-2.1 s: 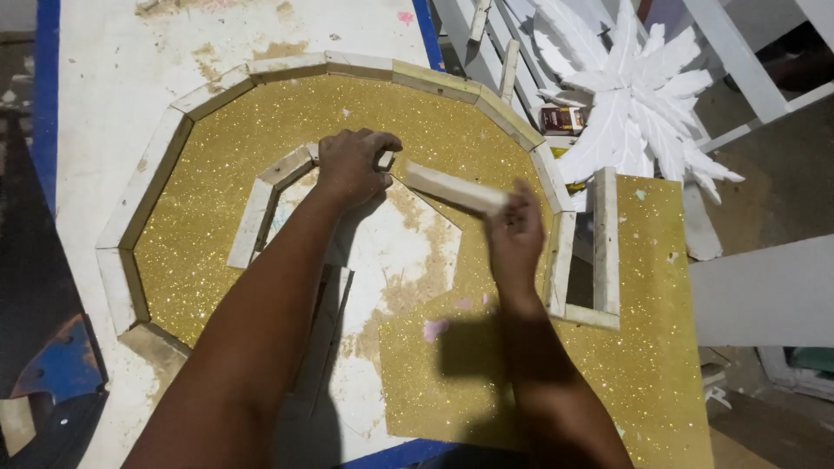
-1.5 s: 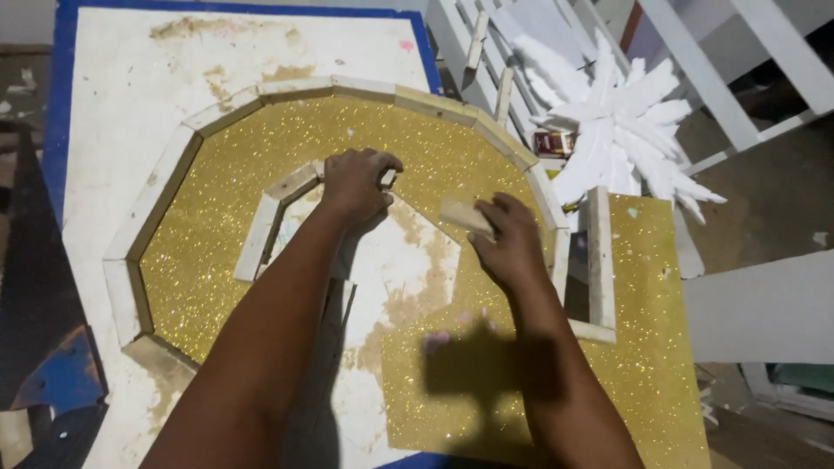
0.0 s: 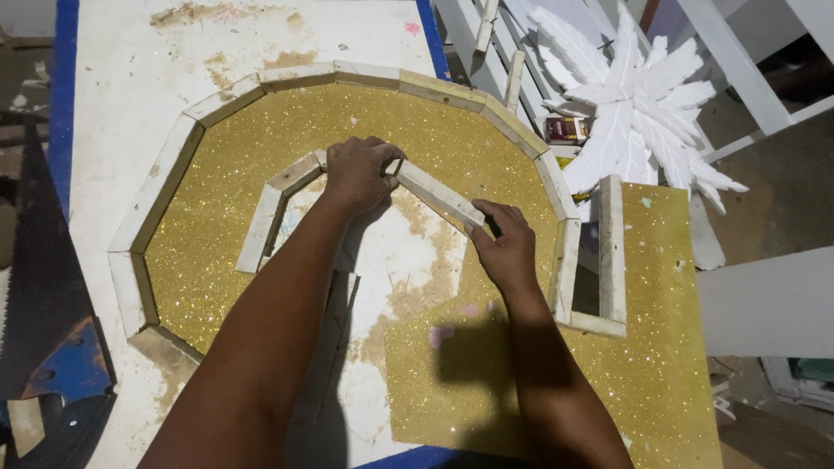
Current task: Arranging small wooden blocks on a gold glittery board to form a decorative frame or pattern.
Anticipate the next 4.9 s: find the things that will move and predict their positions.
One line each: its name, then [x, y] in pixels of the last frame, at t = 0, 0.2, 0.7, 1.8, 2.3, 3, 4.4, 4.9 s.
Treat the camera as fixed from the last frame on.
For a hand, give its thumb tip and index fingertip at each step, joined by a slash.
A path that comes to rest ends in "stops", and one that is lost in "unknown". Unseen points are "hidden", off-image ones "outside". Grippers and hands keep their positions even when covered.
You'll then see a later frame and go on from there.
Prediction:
left hand: [395, 180]/[403, 156] [394, 181]/[402, 155] [394, 180]/[404, 155] [392, 157]/[402, 157] [391, 168]/[404, 158] [403, 167]/[405, 159] [403, 163]/[407, 157] [398, 173]/[409, 157]

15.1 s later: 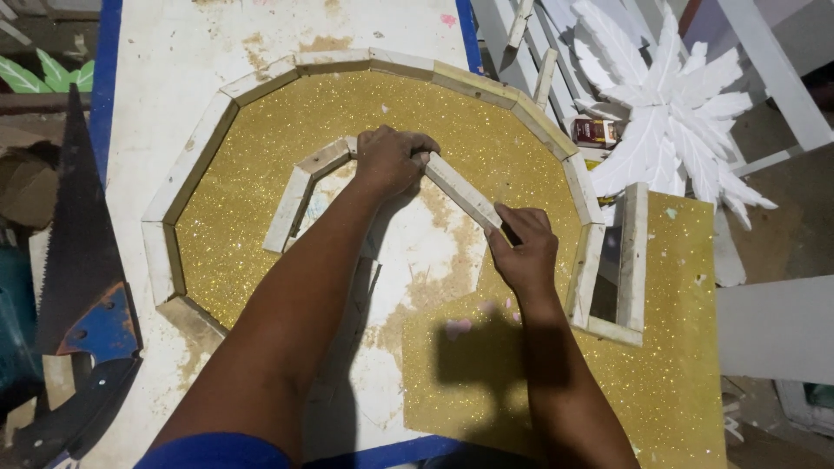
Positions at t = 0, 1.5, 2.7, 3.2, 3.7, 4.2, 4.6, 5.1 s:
left hand: [428, 155]/[436, 149] [410, 159]/[419, 114] [424, 169]/[437, 150] [423, 173]/[437, 151] [423, 170]/[438, 138] [412, 174]/[433, 132] [409, 183]/[430, 131] [408, 187]/[431, 131]
right hand: [488, 229]/[498, 207] [488, 227]/[496, 206] [488, 225]/[495, 206] [490, 230]/[497, 206] [505, 240]/[516, 193] [491, 235]/[513, 191] stops

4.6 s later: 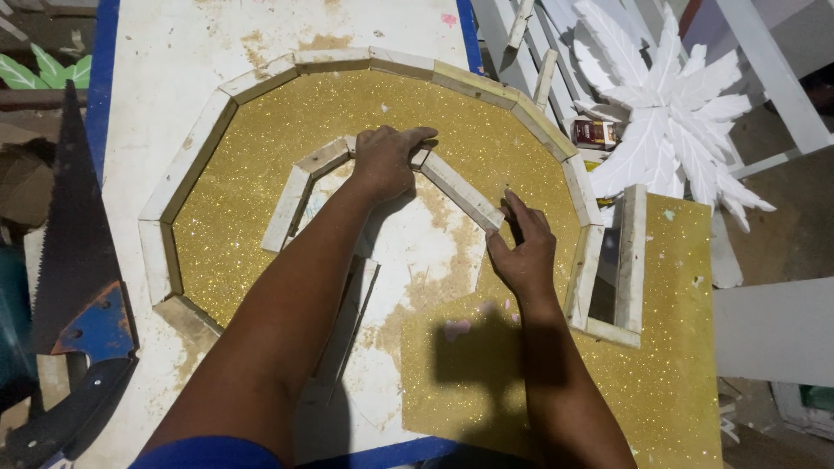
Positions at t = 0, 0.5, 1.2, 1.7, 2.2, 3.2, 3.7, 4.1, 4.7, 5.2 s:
short pale wooden block: [461, 191] [461, 191] [462, 191] [461, 192] [461, 189] [483, 286] [481, 281] [468, 293] stops
left hand: [408, 184]/[430, 132] [407, 187]/[431, 131] [410, 184]/[433, 132] [406, 184]/[431, 133] [312, 158]/[309, 93] [260, 436]/[262, 396] [310, 334]/[287, 290] [309, 330]/[289, 291] [295, 326]/[292, 302] outside/[223, 436]
right hand: [490, 235]/[507, 193] [491, 235]/[506, 194] [491, 233]/[500, 199] [490, 232]/[500, 200] [483, 225]/[492, 201] [504, 331]/[487, 321] [490, 336]/[512, 312] [493, 339]/[509, 317] [474, 343]/[492, 317] [474, 340]/[489, 313]

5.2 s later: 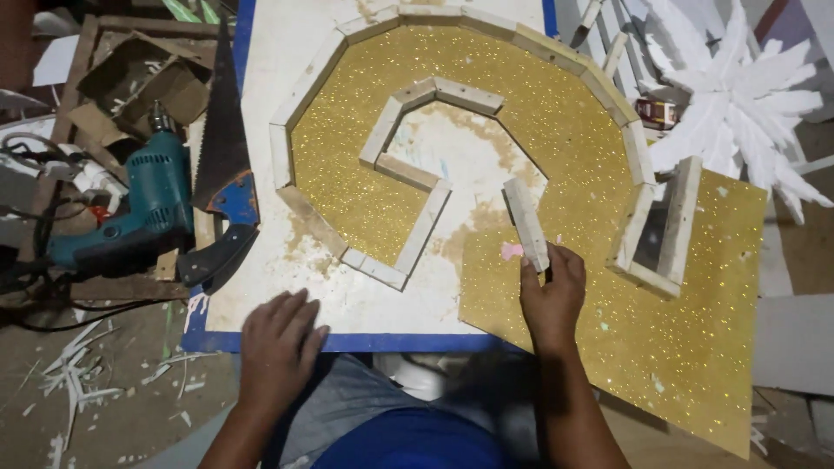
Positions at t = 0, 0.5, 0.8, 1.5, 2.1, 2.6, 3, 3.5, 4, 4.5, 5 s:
hand saw with blue and black handle: [224, 176] [232, 176] [246, 184] [257, 183] stops
pale wooden stick: [192, 195] hidden hidden hidden [182, 206] [180, 203] [181, 199] [189, 169] [191, 117] [193, 75] [194, 99]
left hand: [324, 331]/[316, 304] [242, 273]/[196, 247] [292, 289]/[274, 252] [196, 269]/[189, 254] [175, 254]/[151, 258] [162, 262]/[150, 252] [171, 263]/[166, 252] [175, 174]/[176, 169] [185, 128]/[201, 127] [177, 101]/[182, 82] [190, 109]/[198, 109]

